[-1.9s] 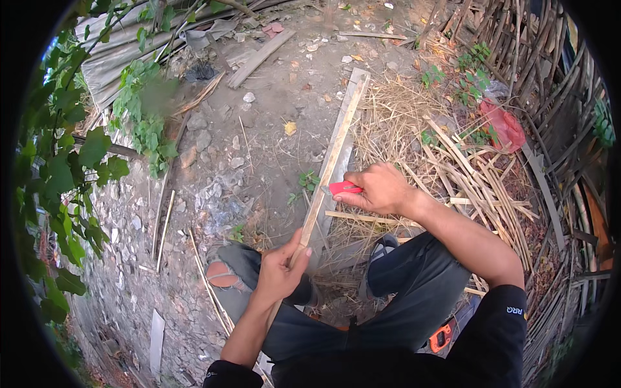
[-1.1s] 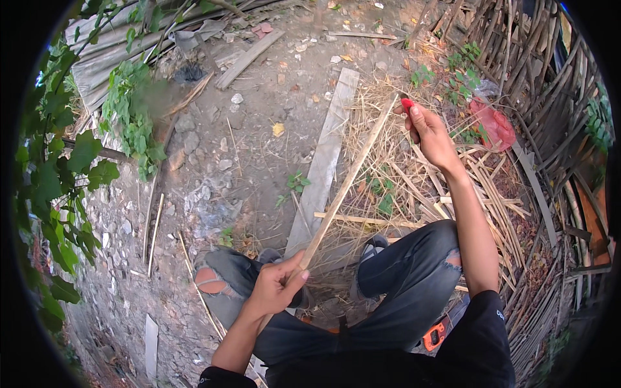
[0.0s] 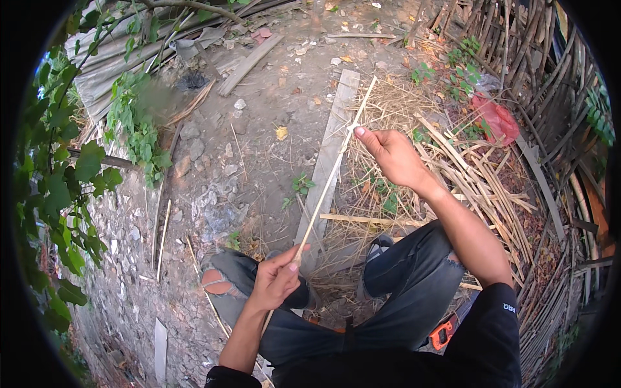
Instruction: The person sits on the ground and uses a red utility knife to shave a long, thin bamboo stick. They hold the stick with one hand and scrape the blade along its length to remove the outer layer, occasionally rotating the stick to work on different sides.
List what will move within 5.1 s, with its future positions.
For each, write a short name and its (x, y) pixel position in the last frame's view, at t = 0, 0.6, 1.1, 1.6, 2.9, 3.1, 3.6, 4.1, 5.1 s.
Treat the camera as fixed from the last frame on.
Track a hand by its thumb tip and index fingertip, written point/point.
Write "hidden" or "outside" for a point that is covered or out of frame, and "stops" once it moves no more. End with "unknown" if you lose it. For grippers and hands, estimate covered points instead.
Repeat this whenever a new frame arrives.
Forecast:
long thin bamboo stick: (317, 210) (308, 209) (300, 212) (294, 211) (296, 212) (286, 217) (282, 218) (287, 225) (291, 224)
red utility knife: (367, 136) (350, 136) (328, 189) (310, 217) (315, 216) (311, 240) (305, 233) (312, 219) (315, 233)
left hand: (295, 262)/(306, 244) (289, 258)/(301, 239) (287, 254)/(299, 235) (285, 252)/(294, 232) (294, 252)/(292, 226) (285, 244)/(280, 221) (282, 246)/(281, 223) (290, 251)/(288, 227) (281, 248)/(298, 229)
right hand: (357, 132)/(375, 158) (338, 137)/(356, 160) (311, 193)/(330, 204) (296, 222)/(318, 225) (298, 234)/(300, 229) (303, 256)/(295, 244) (297, 243)/(316, 236) (302, 226)/(319, 220) (305, 244)/(323, 233)

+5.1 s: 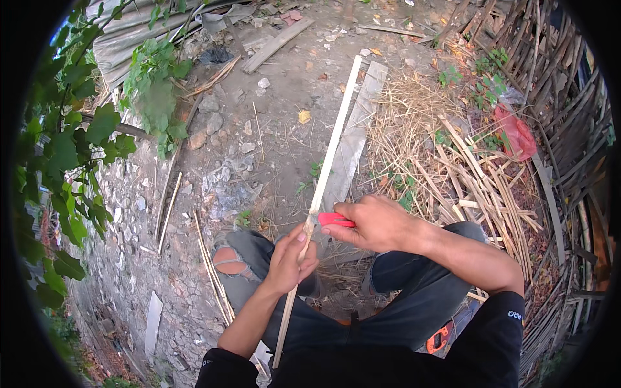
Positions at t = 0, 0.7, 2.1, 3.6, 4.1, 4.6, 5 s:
long thin bamboo stick: (314, 209) (313, 208) (329, 213) (310, 209) (344, 210) (339, 208) (321, 222)
red utility knife: (339, 220) (349, 166) (399, 108) (333, 200) (456, 99) (373, 150) (349, 175)
left hand: (302, 232)/(320, 215) (304, 225)/(320, 207) (310, 243)/(321, 221) (300, 230)/(309, 208) (316, 254)/(329, 229) (320, 245)/(332, 229) (316, 239)/(319, 217)
right hand: (328, 230)/(346, 221) (339, 170)/(357, 172) (388, 105)/(399, 124) (325, 203)/(347, 200) (451, 96)/(441, 116) (346, 164)/(358, 165) (327, 182)/(340, 198)

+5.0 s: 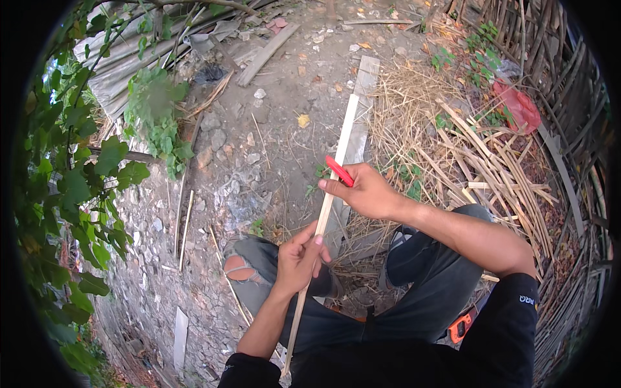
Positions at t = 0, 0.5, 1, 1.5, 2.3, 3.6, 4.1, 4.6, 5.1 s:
long thin bamboo stick: (322, 223) (336, 211) (341, 204) (310, 205) (348, 210) (317, 214) (336, 211) (330, 212) (350, 215)
red utility knife: (343, 174) (385, 125) (388, 116) (327, 216) (442, 85) (333, 232) (387, 128) (382, 113) (425, 94)
left hand: (320, 240)/(321, 218) (324, 246)/(326, 225) (326, 250)/(331, 226) (303, 237)/(315, 217) (324, 255)/(337, 233) (318, 246)/(313, 219) (331, 256)/(326, 230) (322, 258)/(318, 233) (333, 262)/(339, 239)
right hand: (321, 183)/(337, 198) (362, 124)/(364, 145) (363, 118)/(367, 140) (320, 229)/(342, 220) (434, 76)/(439, 103) (327, 235)/(348, 224) (373, 129)/(394, 144) (368, 112)/(388, 137) (409, 85)/(410, 110)

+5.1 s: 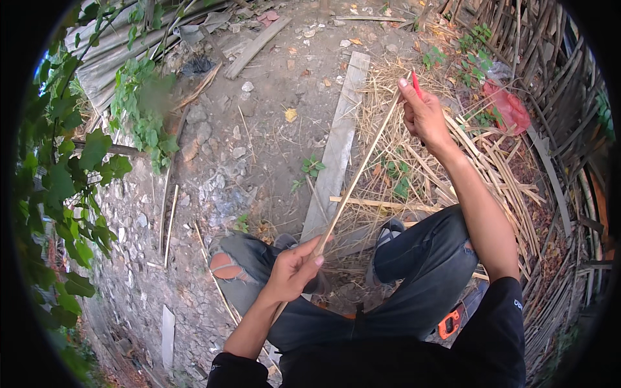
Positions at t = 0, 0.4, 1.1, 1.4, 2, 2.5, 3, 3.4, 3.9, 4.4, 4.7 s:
long thin bamboo stick: (340, 210) (314, 209) (304, 206) (309, 207) (318, 208) (313, 206) (316, 206) (304, 207) (334, 206) (322, 210) (334, 198)
red utility knife: (418, 90) (334, 181) (320, 223) (349, 149) (382, 93) (347, 161) (371, 117) (334, 170) (438, 85) (367, 124) (384, 106)
left hand: (321, 259)/(327, 235) (302, 244)/(317, 226) (295, 239)/(309, 222) (296, 245)/(311, 228) (301, 249)/(315, 232) (298, 243)/(317, 228) (300, 248)/(315, 230) (294, 245)/(307, 226) (309, 254)/(328, 240) (309, 249)/(320, 232) (323, 254)/(321, 227)
right hand: (402, 80)/(402, 106) (315, 200)/(337, 196) (314, 227)/(336, 220) (335, 155)/(354, 161) (369, 86)/(385, 118) (334, 167)/(358, 175) (355, 123)/(373, 142) (322, 176)/(344, 181) (430, 68)/(415, 90) (339, 140)/(351, 146) (358, 110)/(367, 122)

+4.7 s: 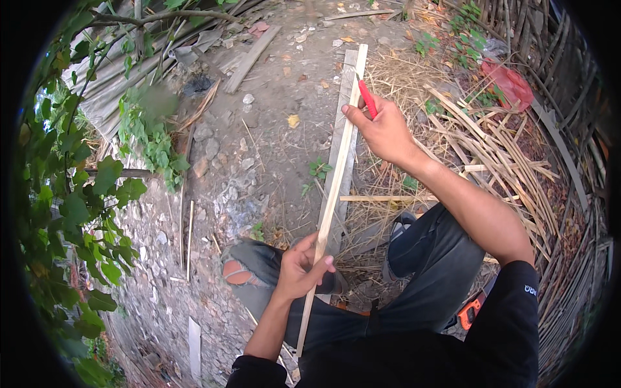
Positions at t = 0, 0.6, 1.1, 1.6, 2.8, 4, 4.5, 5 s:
long thin bamboo stick: (332, 199) (299, 209) (294, 212) (303, 208) (335, 212) (302, 235) stops
red utility knife: (370, 102) (319, 220) (316, 205) (389, 94) (428, 82) (319, 222) (324, 183) (342, 129)
left hand: (328, 255)/(325, 228) (306, 240)/(298, 218) (302, 233)/(294, 212) (309, 240)/(301, 219) (323, 262)/(318, 241) (300, 237)/(314, 230) (298, 232)/(313, 233) (301, 234)/(316, 236)
right hand: (343, 110)/(356, 121) (311, 231)/(339, 224) (307, 216)/(333, 202) (378, 91)/(395, 110) (416, 71)/(428, 97) (313, 233)/(334, 218) (316, 193)/(340, 184) (330, 132)/(355, 133)

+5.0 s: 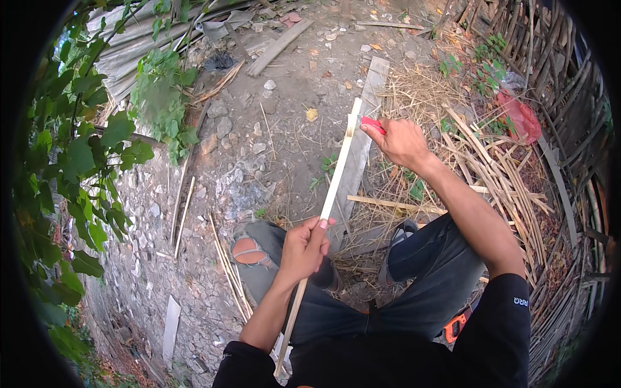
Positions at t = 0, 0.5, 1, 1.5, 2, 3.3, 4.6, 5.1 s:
long thin bamboo stick: (323, 221) (320, 221) (325, 223) (338, 221) (337, 215) (329, 219) (355, 197) (333, 195)
red utility knife: (375, 126) (396, 120) (369, 148) (382, 133) (396, 117) (419, 103) (422, 106) (344, 188)
left hand: (323, 220)/(334, 225) (318, 228)/(332, 227) (321, 234)/(332, 234) (319, 256)/(332, 254) (323, 244)/(333, 236) (317, 250)/(329, 250) (333, 257)/(335, 234) (321, 245)/(318, 223)
right hand: (365, 126)/(384, 133) (385, 124)/(401, 135) (361, 154)/(382, 160) (450, 84)/(453, 109) (374, 120)/(380, 138) (403, 99)/(402, 122) (396, 104)/(401, 115) (328, 215)/(339, 210)

